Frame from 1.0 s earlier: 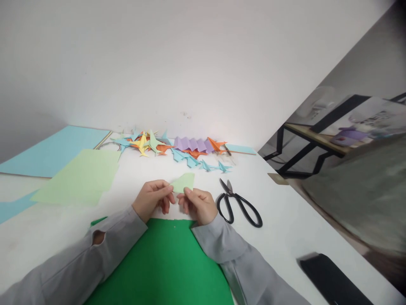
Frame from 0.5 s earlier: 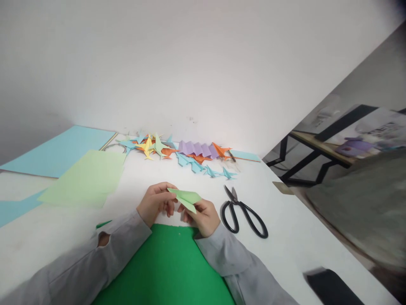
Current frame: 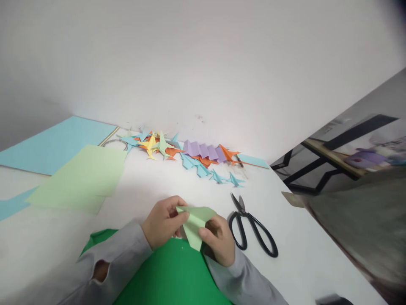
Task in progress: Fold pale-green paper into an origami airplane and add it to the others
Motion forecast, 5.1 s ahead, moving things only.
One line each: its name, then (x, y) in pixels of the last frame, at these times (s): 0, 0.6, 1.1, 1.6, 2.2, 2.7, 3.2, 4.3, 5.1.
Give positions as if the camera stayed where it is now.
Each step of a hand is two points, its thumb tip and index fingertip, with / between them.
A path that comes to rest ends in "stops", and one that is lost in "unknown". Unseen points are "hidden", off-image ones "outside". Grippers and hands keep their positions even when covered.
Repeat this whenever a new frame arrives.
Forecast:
pale-green folded origami paper: (196, 223) (191, 220) (187, 216) (187, 227) (180, 238) (174, 235) (174, 239) (172, 245) (173, 246)
left hand: (189, 214)/(187, 214) (188, 213)/(183, 202) (189, 212)/(182, 199) (188, 217)/(188, 206) (184, 222)/(183, 212) (186, 223)/(185, 215) (190, 232)/(188, 223) (185, 223)/(183, 227) (190, 230)/(187, 227)
right hand: (196, 226)/(189, 218) (196, 210)/(193, 221) (191, 209)/(192, 205) (191, 215)/(191, 209) (186, 221)/(186, 219) (182, 224)/(178, 227) (183, 223)/(180, 233) (183, 231)/(180, 241) (183, 230)/(178, 240)

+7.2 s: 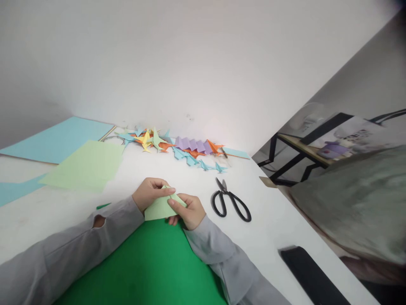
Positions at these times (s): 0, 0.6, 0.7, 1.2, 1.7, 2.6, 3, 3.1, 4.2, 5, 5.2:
left hand: (177, 191)/(170, 194) (176, 184)/(168, 195) (176, 183)/(169, 195) (176, 183)/(168, 195) (178, 190)/(169, 197) (174, 181)/(167, 192) (175, 183)/(166, 192) (175, 184)/(167, 192) (177, 191)/(168, 194) (175, 183)/(171, 192) (176, 184)/(172, 191)
right hand: (168, 199)/(168, 208) (168, 197)/(168, 210) (168, 198)/(168, 210) (169, 195)/(168, 209) (169, 195)/(169, 210) (169, 197)/(170, 202) (170, 196)/(170, 206) (170, 197)/(170, 207) (171, 196)/(169, 206) (172, 194)/(173, 201) (172, 193)/(172, 198)

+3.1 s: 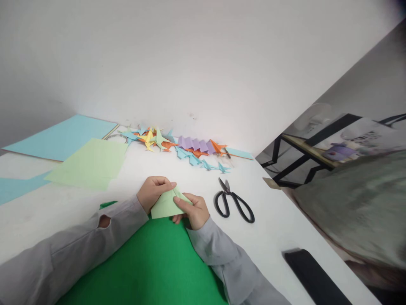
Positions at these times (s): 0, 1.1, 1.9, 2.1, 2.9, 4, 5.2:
left hand: (178, 183)/(170, 192) (180, 191)/(170, 193) (178, 182)/(174, 191) (179, 183)/(175, 190) (179, 185)/(173, 193) (179, 186)/(173, 193) (182, 191)/(174, 196)
right hand: (173, 196)/(173, 206) (174, 195)/(171, 205) (175, 193)/(176, 201) (175, 193)/(175, 198) (176, 191)/(177, 195) (172, 194)/(173, 197) (172, 197)/(169, 206)

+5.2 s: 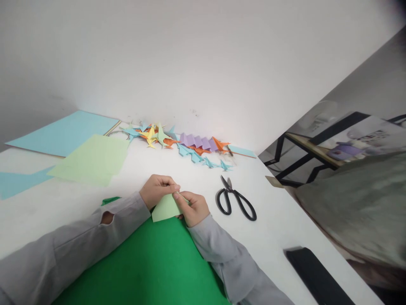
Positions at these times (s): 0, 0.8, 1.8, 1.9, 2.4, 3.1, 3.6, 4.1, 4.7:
pale-green folded origami paper: (167, 207) (172, 206) (170, 205) (170, 206) (186, 198) (188, 201) (187, 180) (186, 179) (186, 183)
left hand: (183, 188)/(176, 192) (184, 190)/(175, 194) (182, 187)/(175, 191) (182, 187)/(176, 191) (181, 184)/(176, 186) (184, 192)/(176, 197) (181, 181)/(176, 180) (184, 185)/(177, 192) (184, 191)/(176, 197)
right hand: (174, 193)/(171, 202) (180, 190)/(184, 206) (175, 194)/(185, 207) (176, 194)/(186, 207) (186, 185)/(188, 189) (183, 191)/(183, 193) (182, 190)/(183, 187) (183, 188)/(190, 178) (181, 190)/(185, 185)

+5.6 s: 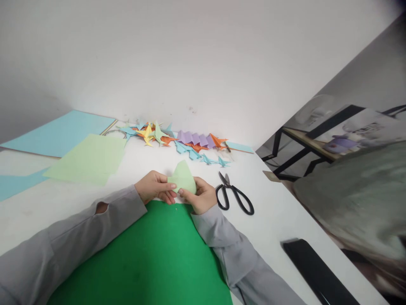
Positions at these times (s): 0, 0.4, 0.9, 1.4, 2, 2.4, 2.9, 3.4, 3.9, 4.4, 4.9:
pale-green folded origami paper: (183, 178) (181, 175) (183, 176) (183, 177) (183, 176) (182, 176) (184, 176) (182, 171) (192, 178) stops
left hand: (183, 188)/(176, 193) (181, 186)/(176, 191) (182, 187)/(177, 191) (185, 190)/(176, 198) (184, 191)/(175, 198) (184, 189)/(174, 198) (184, 190)/(174, 197) (184, 184)/(178, 192) (191, 193)/(185, 205) (188, 201)/(187, 205) (190, 199)/(183, 205)
right hand: (178, 189)/(183, 182) (182, 184)/(185, 184) (176, 187)/(181, 186) (178, 189)/(182, 187) (180, 184)/(183, 187) (179, 185)/(183, 187) (180, 184)/(184, 187) (184, 179)/(185, 195) (185, 179)/(189, 202) (185, 181)/(190, 202) (186, 181)/(195, 209)

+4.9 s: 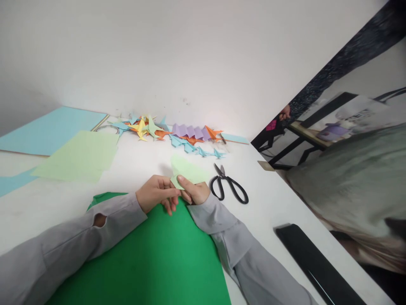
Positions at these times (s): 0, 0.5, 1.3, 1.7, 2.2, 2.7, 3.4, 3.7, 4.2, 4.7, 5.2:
pale-green folded origami paper: (186, 172) (184, 173) (182, 172) (181, 172) (179, 174) (178, 177) (178, 178) (176, 174) (179, 169) (180, 166) (178, 171)
left hand: (184, 192)/(177, 198) (184, 195)/(180, 200) (184, 193)/(177, 198) (181, 190)/(179, 197) (182, 185)/(178, 197) (182, 184)/(177, 195) (178, 179)/(170, 196) (177, 174)/(170, 191) (182, 182)/(174, 193) (182, 183)/(174, 192) (177, 187)/(175, 193)
right hand: (180, 174)/(190, 201) (178, 176)/(189, 201) (175, 181)/(181, 194) (177, 176)/(182, 200) (179, 172)/(184, 203) (175, 177)/(178, 196) (177, 174)/(183, 202) (171, 180)/(180, 202) (173, 176)/(182, 199) (175, 175)/(183, 199) (186, 169)/(181, 196)

